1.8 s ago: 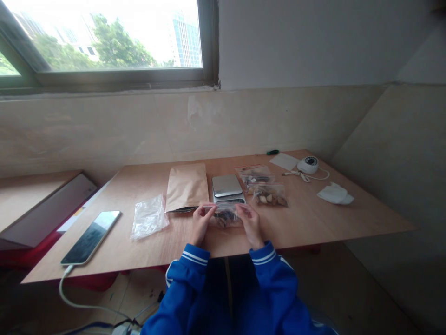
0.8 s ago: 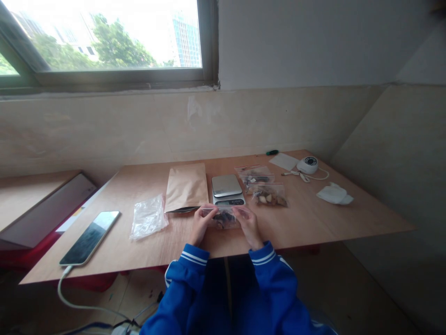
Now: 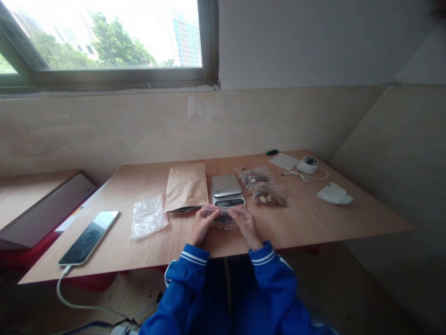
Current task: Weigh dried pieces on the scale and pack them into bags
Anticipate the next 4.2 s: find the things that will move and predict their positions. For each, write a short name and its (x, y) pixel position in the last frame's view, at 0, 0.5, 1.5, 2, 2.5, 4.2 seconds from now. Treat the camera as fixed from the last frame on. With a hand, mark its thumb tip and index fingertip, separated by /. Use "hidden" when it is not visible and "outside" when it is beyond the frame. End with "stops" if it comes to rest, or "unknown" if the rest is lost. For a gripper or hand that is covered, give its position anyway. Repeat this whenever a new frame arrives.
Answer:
clear zip bag of dark dried pieces: (224, 219) (225, 218) (225, 222) (231, 225) (268, 206) (267, 200)
left hand: (220, 210)/(220, 211) (221, 212)/(220, 209) (224, 214)/(222, 215) (213, 207)/(217, 209) (176, 215)/(177, 199) (191, 206)/(193, 204)
right hand: (230, 211)/(228, 211) (231, 211)/(228, 209) (227, 213)/(227, 214) (252, 208)/(240, 212) (272, 209)/(285, 197) (194, 199)/(188, 205)

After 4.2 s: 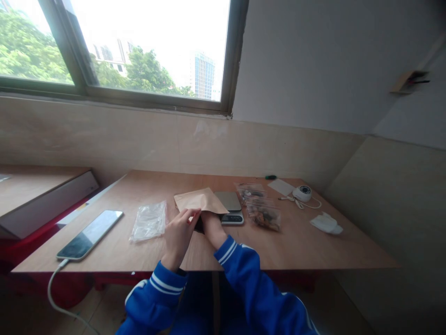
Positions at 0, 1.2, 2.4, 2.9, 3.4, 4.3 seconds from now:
brown paper pouch: (199, 203) (198, 200) (196, 205) (197, 204) (195, 206) (189, 203)
handful of dried slices: hidden (222, 211) (225, 197) stops
left hand: (198, 213)/(198, 212) (196, 207)/(196, 205) (190, 219)/(190, 217) (193, 220)/(193, 217) (189, 223)/(189, 220) (180, 220)/(181, 215)
right hand: (198, 208)/(192, 213) (226, 218)/(221, 216) (232, 208)/(224, 206) (191, 227)/(186, 224) (192, 228)/(185, 226) (222, 207)/(219, 204)

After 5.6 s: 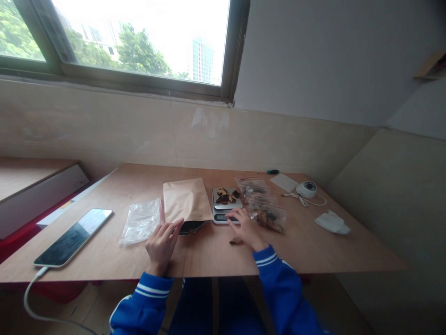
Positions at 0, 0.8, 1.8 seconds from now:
single brown dried piece: (236, 242) (230, 202) hidden
right hand: (229, 219)/(225, 217) (229, 201)/(229, 201) (227, 202)/(227, 197)

